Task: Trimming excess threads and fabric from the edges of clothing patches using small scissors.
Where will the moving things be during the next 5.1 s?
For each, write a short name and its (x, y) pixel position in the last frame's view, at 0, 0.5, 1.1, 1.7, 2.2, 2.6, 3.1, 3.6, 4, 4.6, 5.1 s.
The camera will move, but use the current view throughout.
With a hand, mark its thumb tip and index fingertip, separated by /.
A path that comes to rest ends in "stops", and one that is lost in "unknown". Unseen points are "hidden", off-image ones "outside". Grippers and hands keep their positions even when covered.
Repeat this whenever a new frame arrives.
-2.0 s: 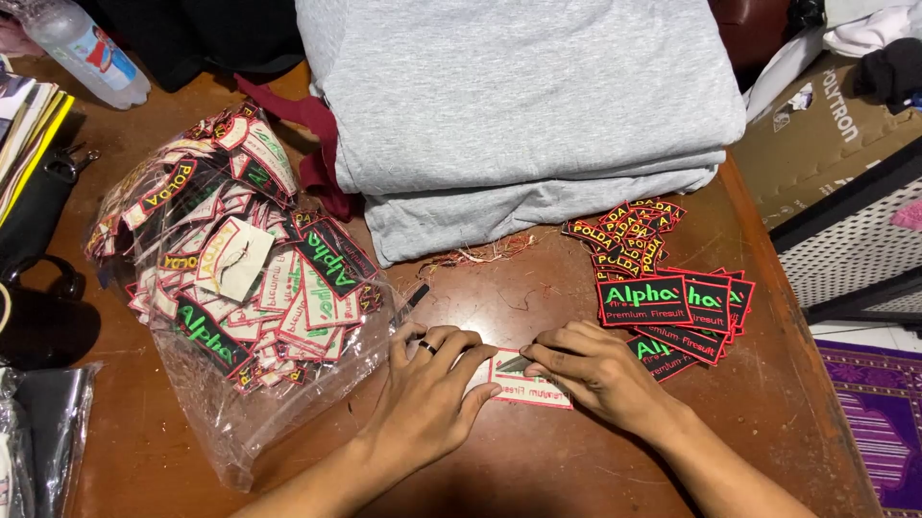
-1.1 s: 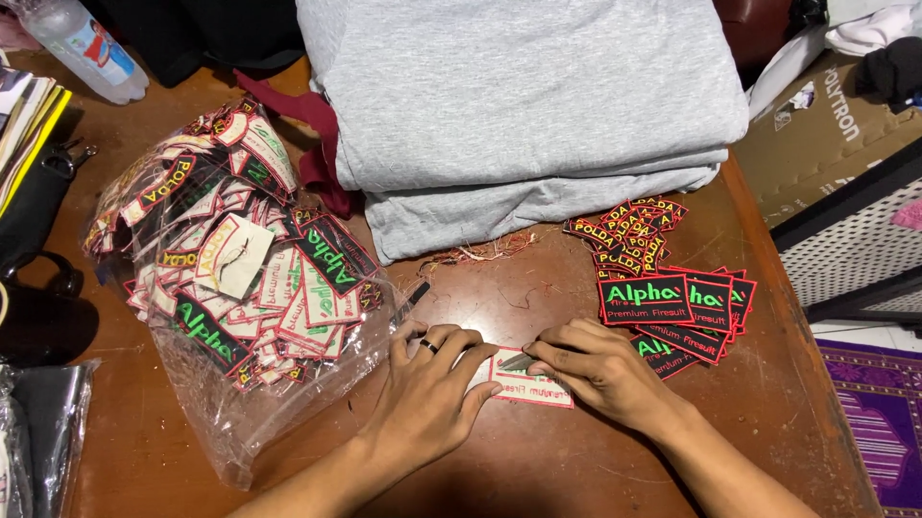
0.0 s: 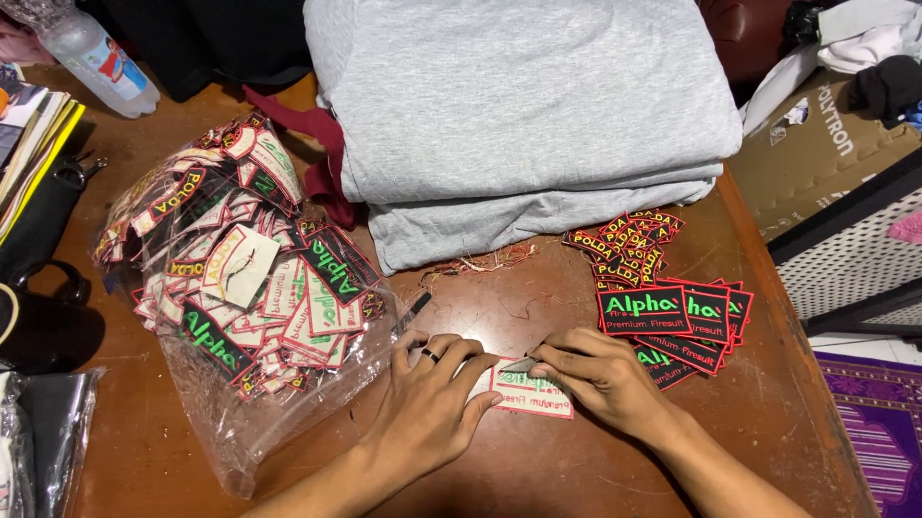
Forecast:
left hand: (497, 394)/(493, 362) (497, 394)/(493, 363) (496, 395)/(494, 362) (495, 392)/(493, 362) (497, 395)/(492, 362) (495, 396)/(491, 363) (495, 394)/(495, 363) (484, 381)/(496, 374) (496, 377)/(492, 375) (496, 376)/(490, 376) (454, 345)/(455, 340)
right hand: (539, 375)/(530, 359) (533, 380)/(521, 362) (534, 379)/(520, 364) (543, 381)/(534, 366) (537, 386)/(526, 364) (537, 384)/(524, 369) (534, 385)/(524, 370) (534, 384)/(526, 369) (537, 386)/(525, 365) (525, 389)/(519, 370) (543, 370)/(537, 356)

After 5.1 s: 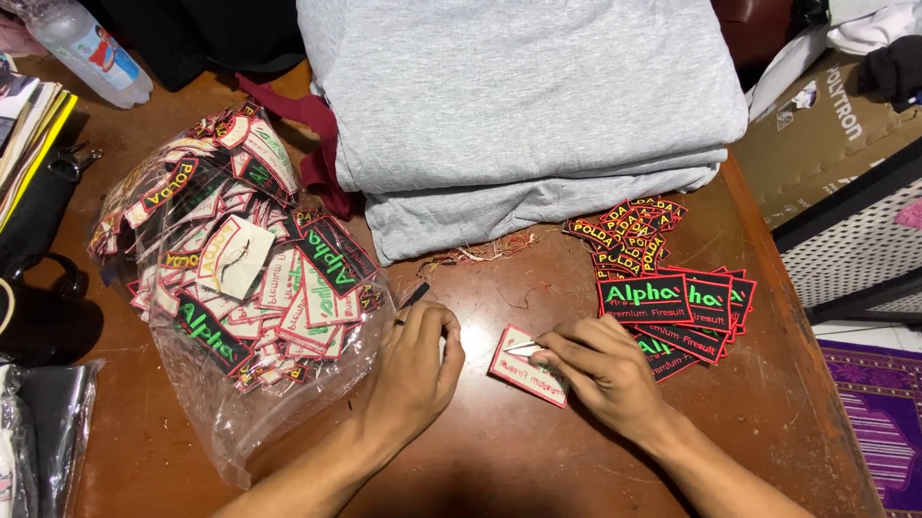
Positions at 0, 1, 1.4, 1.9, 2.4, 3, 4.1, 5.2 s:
red-bordered Alpha patch with white backing: (532, 367) (529, 354) (532, 357) (525, 345) (524, 348) (523, 349) (513, 334) (515, 333)
small thread snips: (533, 350) (539, 353) (534, 355) (538, 347) (536, 351) (530, 363) (542, 345) (581, 300)
left hand: (453, 335)/(453, 330) (490, 362)/(493, 356) (492, 367)/(496, 362) (486, 360)/(500, 350) (493, 367)/(508, 354) (488, 363)/(502, 352) (478, 352)/(489, 338) (474, 351)/(477, 343)
right hand: (542, 359)/(536, 345) (550, 363)/(548, 343) (540, 371)/(542, 343) (543, 364)/(547, 336) (540, 367)/(536, 335) (540, 372)/(533, 347) (552, 362)/(552, 323) (589, 321)/(594, 265)

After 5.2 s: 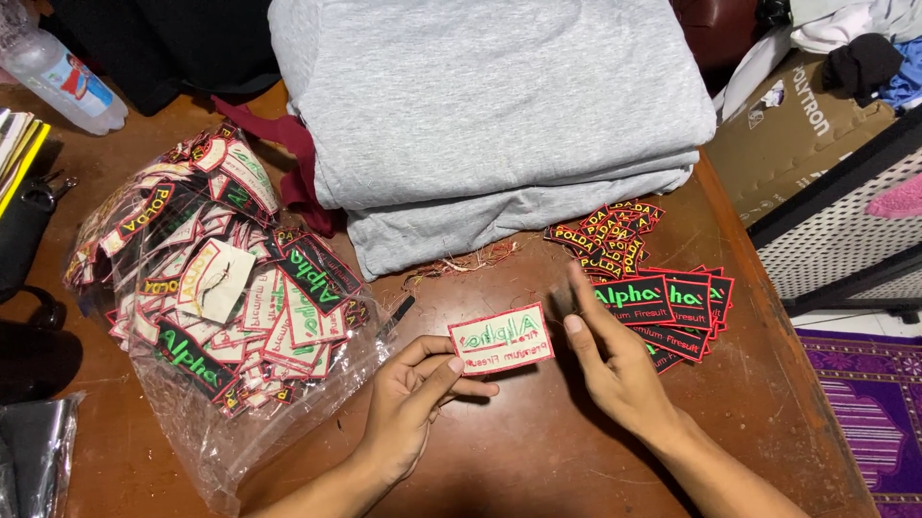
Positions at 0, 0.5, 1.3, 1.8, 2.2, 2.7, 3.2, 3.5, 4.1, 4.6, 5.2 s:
red-bordered Alpha patch with white backing: (500, 341) (518, 361) (494, 389) (506, 401) (503, 412) (492, 419) (485, 416) (487, 421) (483, 420) (486, 406) (489, 431)
small thread snips: (563, 305) (576, 347) (573, 354) (578, 364) (572, 371) (558, 378) (588, 348) (552, 387) (551, 395) (546, 391) (517, 403)
left hand: (460, 362)/(464, 354) (479, 381)/(485, 363) (491, 394)/(497, 370) (467, 372)/(499, 373) (493, 400)/(507, 364) (495, 394)/(500, 404) (490, 389)/(495, 402) (493, 394)/(495, 406) (491, 392)/(508, 384) (483, 391)/(481, 368) (491, 396)/(502, 390)
right hand: (572, 325)/(574, 270) (527, 367)/(545, 356) (528, 368)/(528, 347) (538, 366)/(542, 367) (531, 373)/(533, 376) (534, 381)/(532, 371) (556, 349)/(554, 335) (534, 399)/(521, 366) (534, 399)/(526, 377) (531, 395)/(528, 372) (512, 406)/(504, 382)

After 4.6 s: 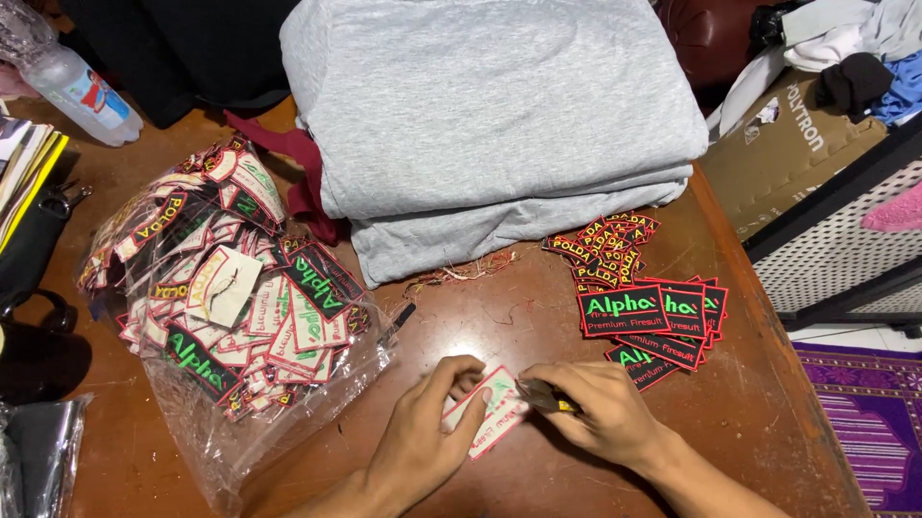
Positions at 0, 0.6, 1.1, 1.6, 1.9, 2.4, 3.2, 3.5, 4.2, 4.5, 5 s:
red-bordered Alpha patch with white backing: (486, 411) (488, 437) (497, 430) (498, 420) (497, 422) (495, 424) (495, 426) (492, 416) (494, 418) (511, 411) (517, 394)
small thread snips: (545, 397) (517, 409) (544, 379) (548, 353) (539, 371) (533, 376) (529, 377) (535, 367) (534, 374) (528, 365) (518, 360)
left hand: (483, 397)/(481, 374) (491, 402)/(502, 397) (499, 387)/(501, 392) (492, 383)/(491, 392) (493, 385)/(493, 390) (494, 387)/(493, 391) (492, 385)/(491, 392) (455, 359)/(459, 357) (495, 401)/(496, 381) (483, 398)/(490, 378) (488, 398)/(492, 379)
right hand: (530, 400)/(528, 378) (511, 412)/(504, 388) (520, 401)/(525, 365) (559, 377)/(540, 339) (555, 386)/(533, 365) (549, 384)/(525, 366) (545, 385)/(525, 370) (554, 376)/(531, 359) (553, 388)/(535, 367) (540, 385)/(531, 360) (534, 382)/(523, 351)

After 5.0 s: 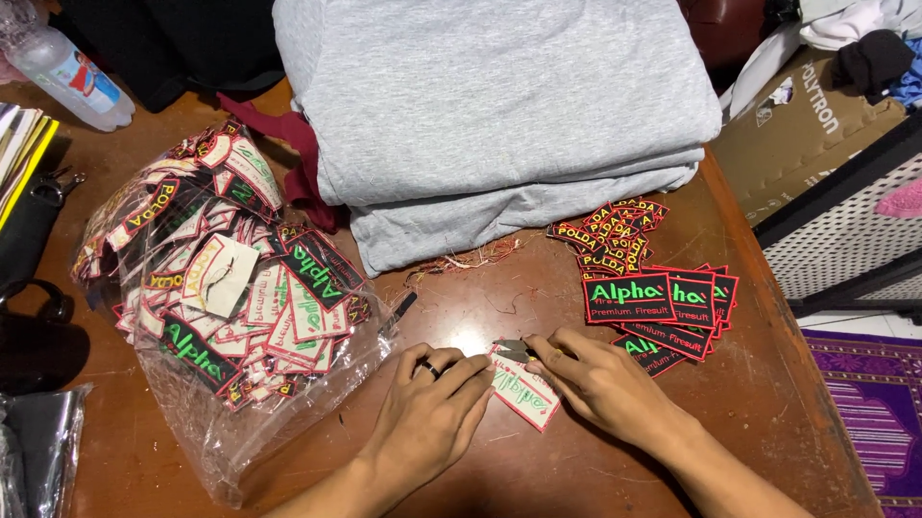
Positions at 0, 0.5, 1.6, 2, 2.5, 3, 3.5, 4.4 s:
red-bordered Alpha patch with white backing: (519, 386) (517, 382) (507, 385) (506, 384) (502, 375) (502, 368) (506, 357) (505, 375)
left hand: (490, 390)/(494, 371) (488, 388)/(492, 369) (502, 366)/(479, 362) (497, 365)/(476, 353) (474, 357)/(471, 360) (477, 360)/(485, 343) (477, 351)/(470, 352) (475, 350)/(466, 353)

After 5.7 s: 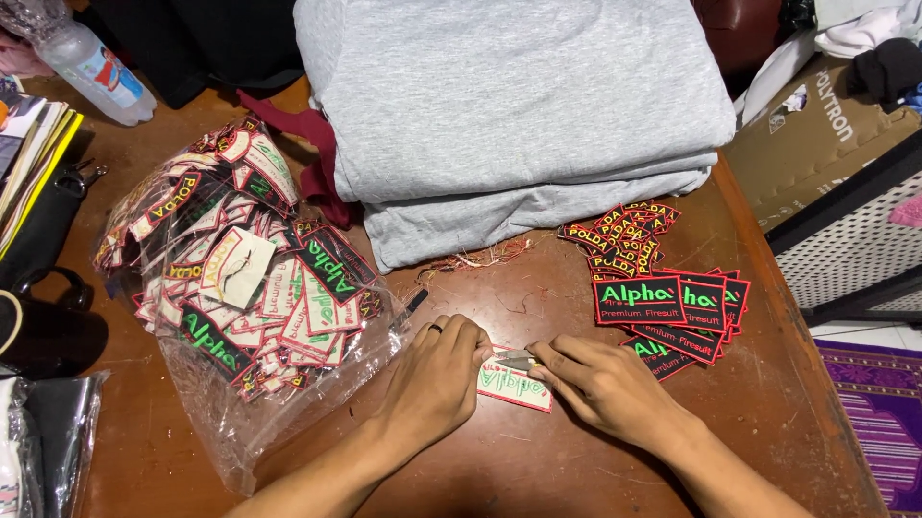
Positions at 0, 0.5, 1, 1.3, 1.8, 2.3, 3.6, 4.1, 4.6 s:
red-bordered Alpha patch with white backing: (513, 377) (514, 378) (514, 382) (514, 378) (511, 377) (510, 379) (513, 385) (516, 388) (490, 390)
small thread snips: (521, 360) (516, 358) (517, 359) (534, 345) (519, 359) (513, 352) (523, 343) (528, 346) (537, 340)
left hand: (484, 348)/(477, 354) (482, 350)/(476, 352) (480, 350)/(476, 353) (485, 345)/(480, 345) (478, 337)/(477, 340) (478, 337)/(479, 342) (455, 317)/(456, 336) (507, 366)/(487, 351) (485, 364)/(485, 352)
right hand: (539, 375)/(529, 353) (532, 372)/(525, 349) (535, 375)/(525, 351) (551, 360)/(543, 339) (535, 373)/(529, 352) (527, 369)/(521, 343) (535, 361)/(532, 339) (544, 362)/(541, 343) (554, 356)/(552, 335)

